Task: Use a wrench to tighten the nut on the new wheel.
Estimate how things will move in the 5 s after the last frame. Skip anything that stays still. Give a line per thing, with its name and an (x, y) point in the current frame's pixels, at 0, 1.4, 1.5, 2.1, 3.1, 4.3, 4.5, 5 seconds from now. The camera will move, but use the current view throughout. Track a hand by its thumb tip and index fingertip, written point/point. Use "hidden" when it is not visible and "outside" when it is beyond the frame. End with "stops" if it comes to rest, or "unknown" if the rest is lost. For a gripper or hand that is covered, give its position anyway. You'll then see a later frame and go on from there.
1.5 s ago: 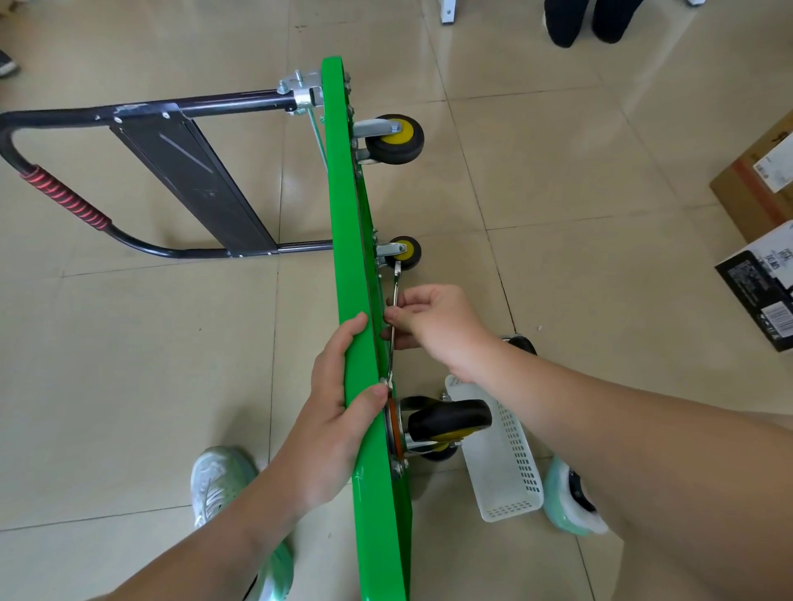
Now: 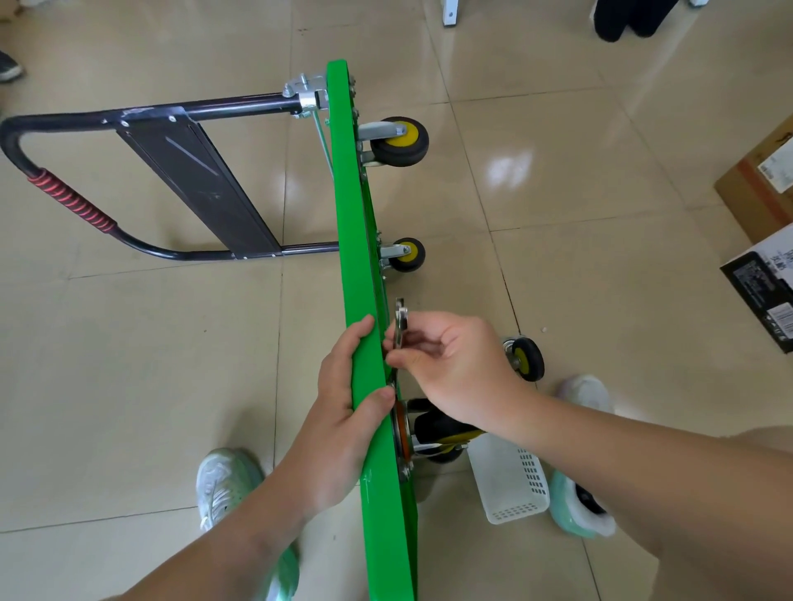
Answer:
silver metal wrench: (399, 340) (402, 326) (399, 319) (392, 322) stops
right hand: (391, 355)/(382, 335) (392, 332)/(389, 310) (388, 327)/(384, 306) (382, 324)/(380, 319) (387, 318)/(384, 314) (388, 338)/(381, 318) (383, 320)/(376, 311) (382, 313)/(380, 313)

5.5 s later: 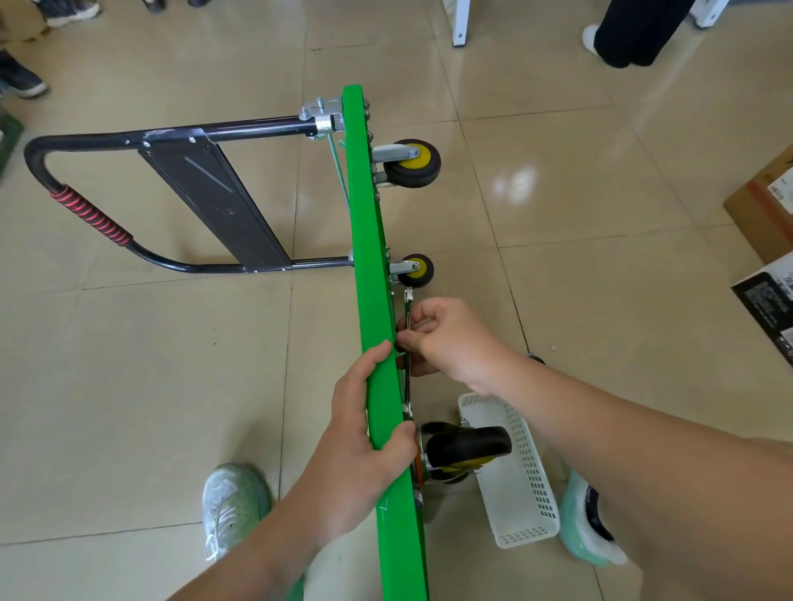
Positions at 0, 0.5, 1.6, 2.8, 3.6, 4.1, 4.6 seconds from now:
silver metal wrench: (408, 351) (409, 351) (404, 355) (480, 362) (453, 483) (432, 544) (417, 403)
left hand: (414, 427)/(392, 345) (418, 430)/(394, 344) (418, 434)/(392, 346) (400, 409)/(395, 345) (395, 404)/(384, 341) (397, 411)/(383, 342) (389, 399)/(384, 342)
right hand: (396, 335)/(401, 332) (397, 337)/(397, 333) (396, 337)/(392, 341) (477, 347)/(473, 333) (442, 510)/(432, 496) (416, 553)/(405, 569) (402, 398)/(395, 379)

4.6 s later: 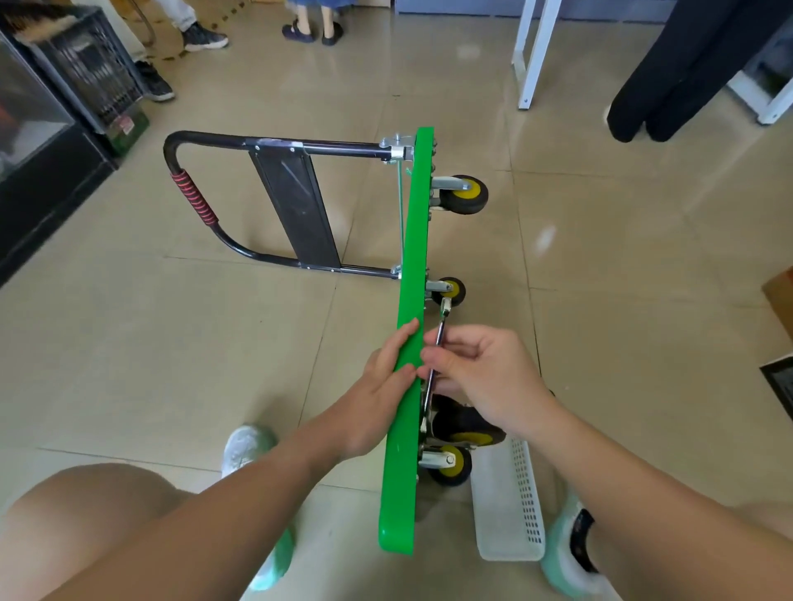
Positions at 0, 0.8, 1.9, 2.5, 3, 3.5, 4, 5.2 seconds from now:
silver metal wrench: (436, 359) (462, 458) (434, 512) (434, 492) (435, 518) (443, 522) (444, 385) (438, 393)
left hand: (414, 358)/(418, 316) (405, 395)/(411, 336) (397, 415)/(403, 360) (406, 432)/(409, 377) (403, 448)/(403, 394) (407, 460)/(408, 404) (399, 453)/(408, 389) (400, 451)/(410, 391)
right hand: (426, 353)/(423, 338) (447, 461)/(448, 441) (429, 502)/(413, 485) (441, 488)/(412, 479) (446, 502)/(424, 498) (448, 510)/(421, 496) (430, 389)/(435, 368) (420, 404)/(427, 388)

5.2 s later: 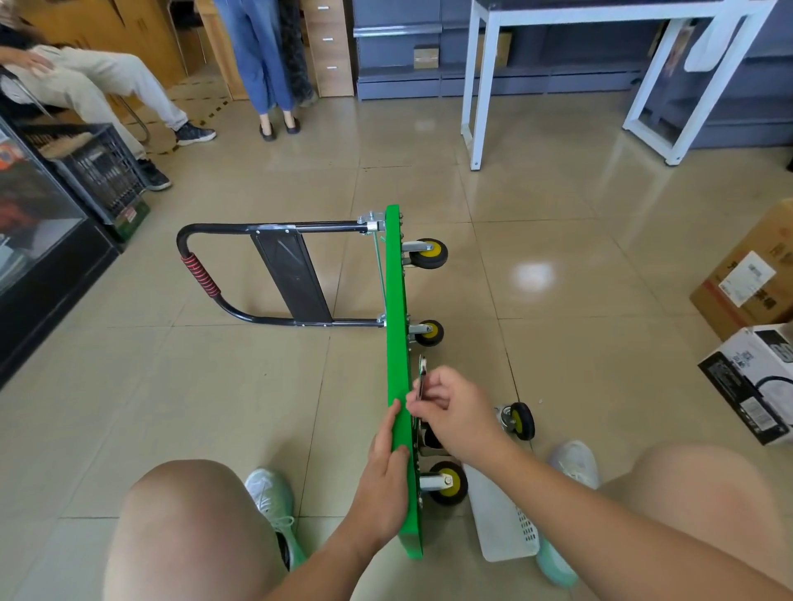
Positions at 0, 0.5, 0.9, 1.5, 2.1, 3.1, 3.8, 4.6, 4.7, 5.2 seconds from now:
silver metal wrench: (420, 394) (441, 415) (431, 467) (428, 391) (436, 460) (440, 391) (424, 460) (428, 391) (428, 392) (440, 457)
right hand: (409, 403)/(413, 391) (433, 423)/(437, 409) (436, 463)/(417, 451) (419, 395)/(424, 382) (438, 464)/(421, 453) (431, 397)/(436, 383) (426, 457)/(414, 453) (417, 397)/(423, 384) (418, 398)/(423, 385) (433, 465)/(432, 451)

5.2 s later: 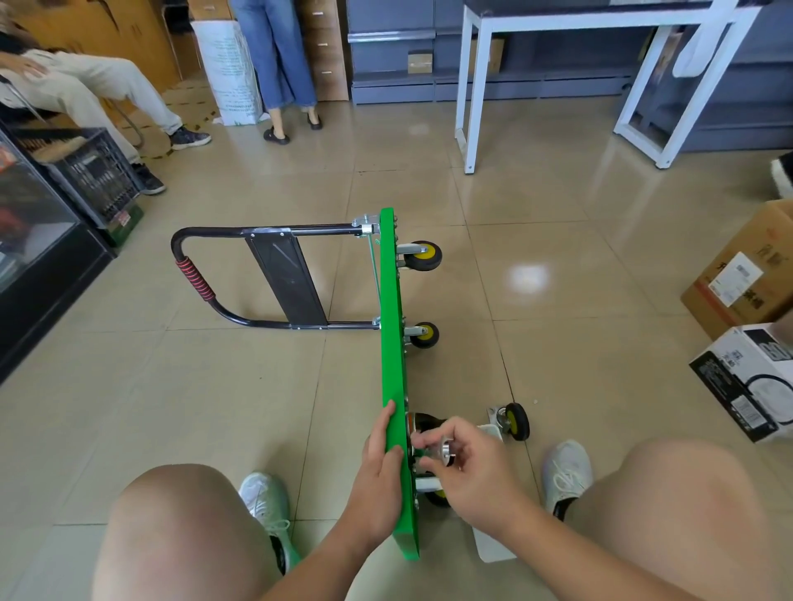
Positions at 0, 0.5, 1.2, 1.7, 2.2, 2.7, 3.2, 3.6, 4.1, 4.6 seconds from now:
silver metal wrench: (434, 456) (420, 403) (437, 458) (424, 486) (421, 415) (438, 464) (424, 453) (415, 395) (435, 408) (429, 473)
right hand: (427, 464)/(426, 450) (410, 414)/(413, 402) (429, 467)/(428, 451) (427, 473)/(407, 462) (413, 428)/(415, 415) (427, 470)/(424, 454) (422, 458)/(416, 450) (406, 410)/(404, 393) (428, 418)/(427, 406) (422, 471)/(413, 459)

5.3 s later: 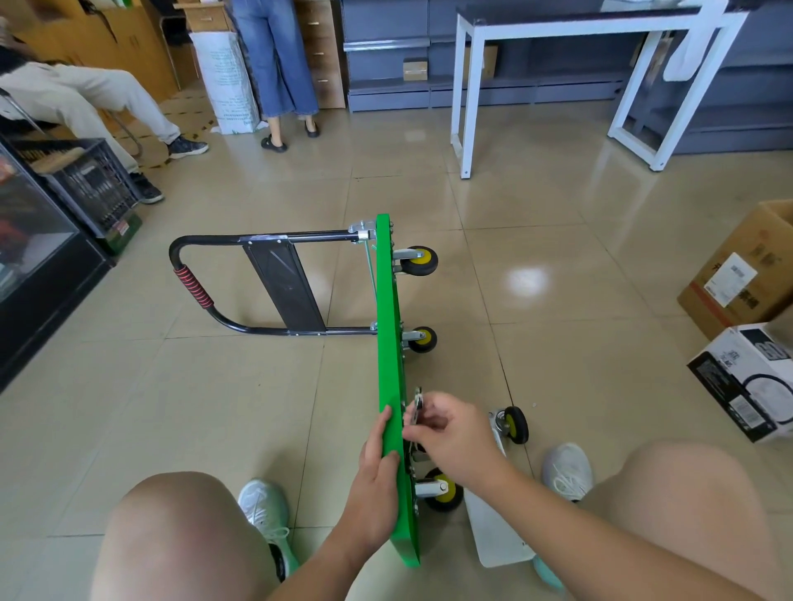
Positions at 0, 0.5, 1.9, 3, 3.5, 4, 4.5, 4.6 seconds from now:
silver metal wrench: (415, 419) (423, 392) (425, 434) (425, 458) (417, 400) (439, 444) (422, 465) (417, 449)
right hand: (406, 432)/(406, 422) (415, 399)/(417, 388) (422, 443)/(419, 436) (425, 461)/(420, 454) (408, 409)/(413, 397) (433, 454)/(431, 442) (425, 467)/(411, 460) (417, 454)/(416, 448)

